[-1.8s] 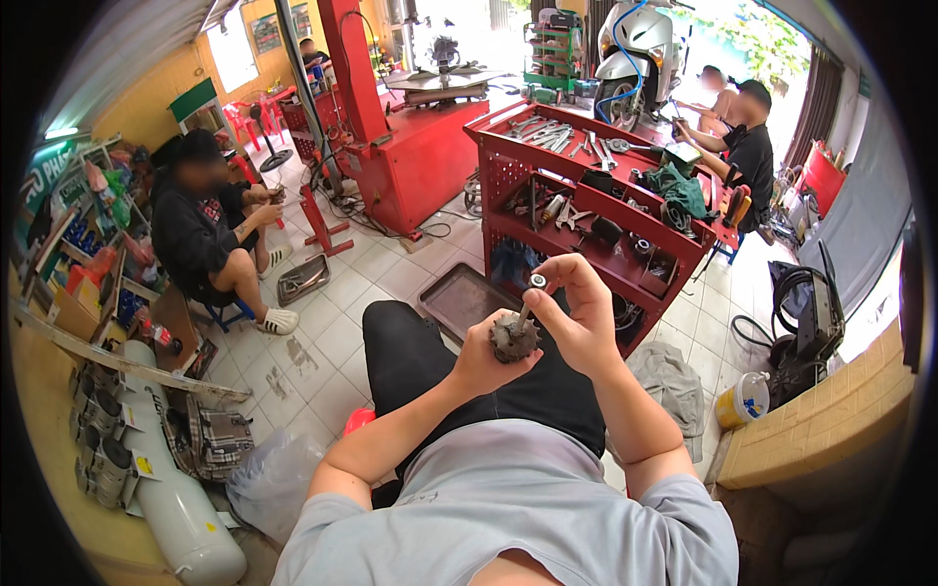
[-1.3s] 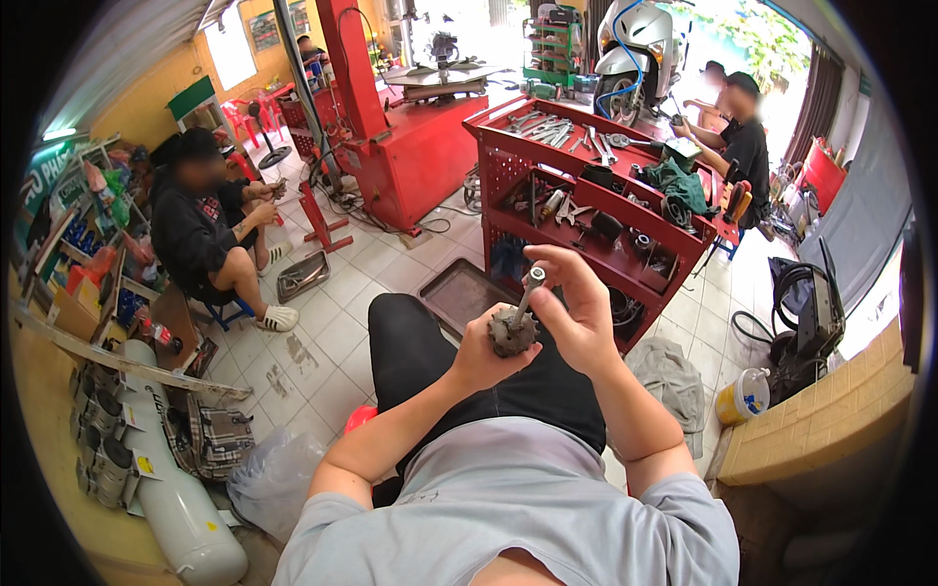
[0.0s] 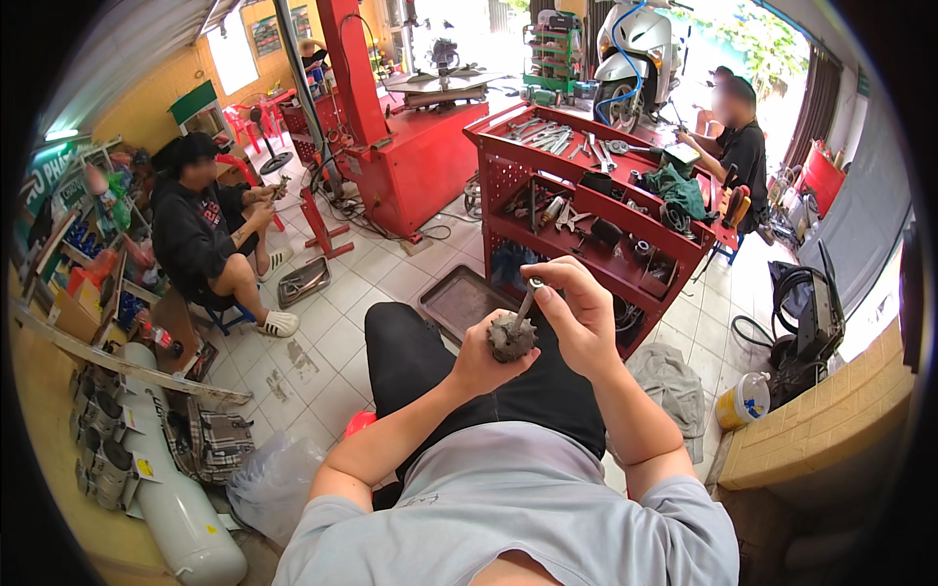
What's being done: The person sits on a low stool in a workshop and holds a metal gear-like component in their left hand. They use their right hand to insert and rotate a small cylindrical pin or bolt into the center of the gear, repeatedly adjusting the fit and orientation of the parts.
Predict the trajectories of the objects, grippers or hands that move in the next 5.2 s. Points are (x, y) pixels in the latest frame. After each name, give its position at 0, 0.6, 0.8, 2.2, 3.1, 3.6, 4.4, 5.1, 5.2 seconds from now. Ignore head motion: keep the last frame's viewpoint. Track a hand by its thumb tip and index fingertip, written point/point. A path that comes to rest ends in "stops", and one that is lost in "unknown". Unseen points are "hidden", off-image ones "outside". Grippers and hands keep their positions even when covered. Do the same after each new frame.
right hand: (529, 299)/(532, 268) (531, 298)/(532, 273) (530, 297)/(532, 271) (533, 295)/(534, 273) (538, 298)/(559, 252) (538, 302)/(558, 257) (542, 299)/(559, 256) (554, 294)/(559, 259) (553, 294)/(557, 259)

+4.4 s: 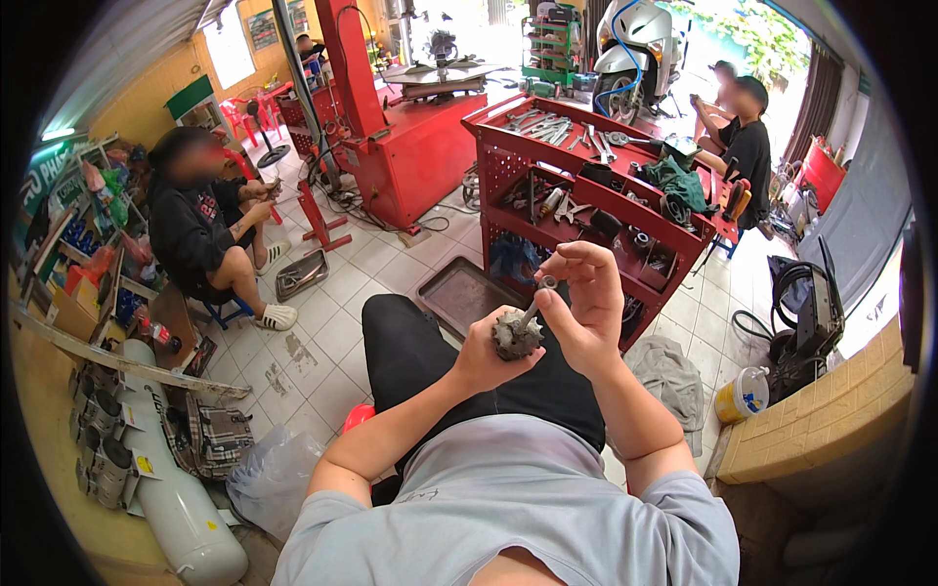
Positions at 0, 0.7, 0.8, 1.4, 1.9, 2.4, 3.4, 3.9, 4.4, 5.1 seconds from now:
right hand: (542, 291)/(559, 248) (554, 286)/(559, 251) (554, 286)/(557, 251) (534, 302)/(552, 252) (538, 291)/(555, 254) (552, 289)/(554, 256) (527, 301)/(531, 274) (539, 297)/(557, 265) stops

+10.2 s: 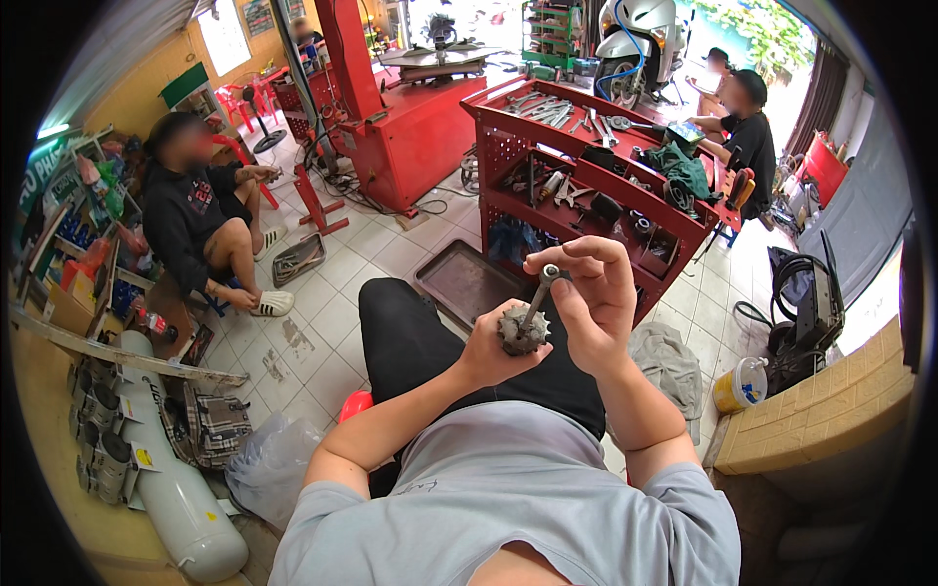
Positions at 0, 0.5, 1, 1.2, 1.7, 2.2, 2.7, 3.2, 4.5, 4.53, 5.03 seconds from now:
grey toothed metal component: (523, 330) (524, 330) (523, 331) (524, 330) (526, 330) (524, 330) (525, 332) (536, 339) (516, 369) (518, 371) hidden
slim metal rod with socket end: (539, 294) (543, 292) (542, 296) (543, 296) (544, 300) (539, 293) (540, 295) (548, 292) (534, 359) (537, 367) (513, 415)
left hand: (548, 348)/(534, 327) (548, 348)/(534, 325) (548, 349)/(534, 326) (548, 350)/(535, 327) (549, 350)/(536, 326) (549, 350)/(536, 327) (538, 361)/(544, 306) (516, 347)/(533, 306) (552, 386)/(543, 346) (552, 387)/(542, 347) (543, 381)/(536, 355)
right hand: (543, 292)/(563, 246) (544, 287)/(563, 246) (543, 296)/(559, 247) (541, 296)/(557, 248) (542, 297)/(556, 252) (548, 285)/(556, 255) (553, 284)/(556, 263) (557, 278)/(562, 257) (528, 377)/(527, 329) (526, 384)/(527, 334) (493, 436)/(492, 393)

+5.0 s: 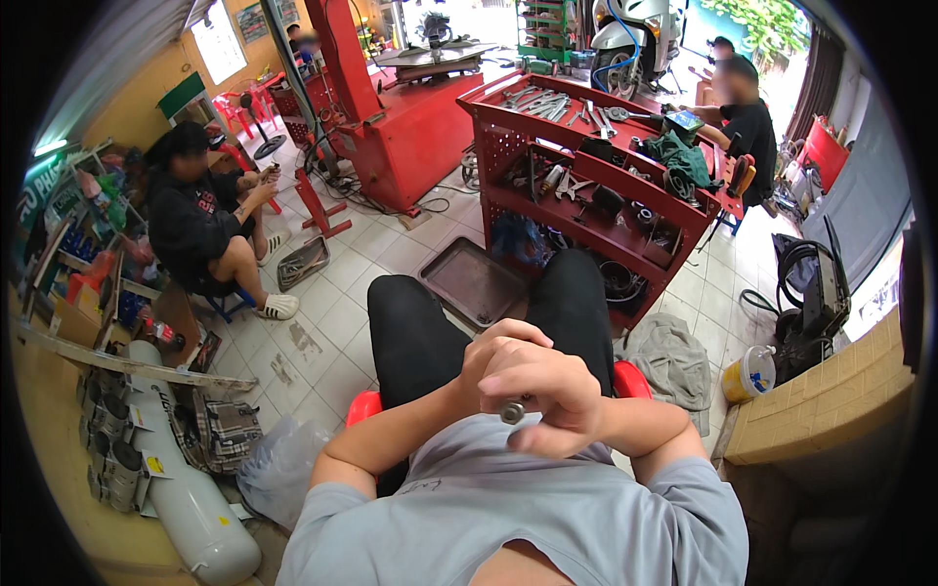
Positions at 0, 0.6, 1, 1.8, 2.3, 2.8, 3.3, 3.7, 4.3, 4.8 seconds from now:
slim metal rod with socket end: (513, 412) (518, 409) (533, 410) (526, 390) (529, 386) (531, 385) (529, 382) (529, 383) (529, 379) (527, 373)
left hand: (546, 376)/(538, 351) (548, 376)/(540, 348) (555, 392)/(528, 353) (557, 374)/(521, 350) stops
right hand: (494, 433)/(490, 390) (503, 431)/(508, 385) (515, 421)/(511, 384) (515, 413)/(517, 371) (513, 422)/(527, 370) (528, 398)/(514, 367) (515, 406)/(529, 361) (524, 401)/(523, 363) (520, 403)/(528, 355) (529, 435)/(530, 332)

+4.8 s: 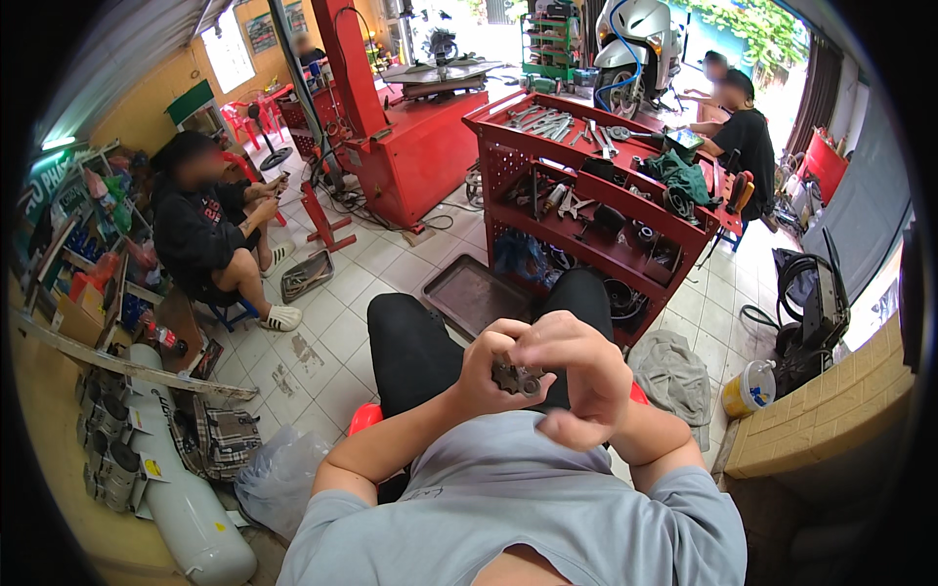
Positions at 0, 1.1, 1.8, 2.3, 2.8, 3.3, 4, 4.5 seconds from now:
slim metal rod with socket end: (528, 384) (553, 368) (544, 358) (541, 350) stops
left hand: (552, 380)/(516, 354) (559, 375)/(545, 354) (551, 383)/(532, 347) stops
right hand: (529, 443)/(531, 344) (518, 380)/(541, 385) (532, 370)/(545, 343) (543, 357)/(566, 311) (537, 365)/(565, 318) (542, 365)/(569, 315) (545, 355)/(568, 306) (549, 364)/(573, 311)

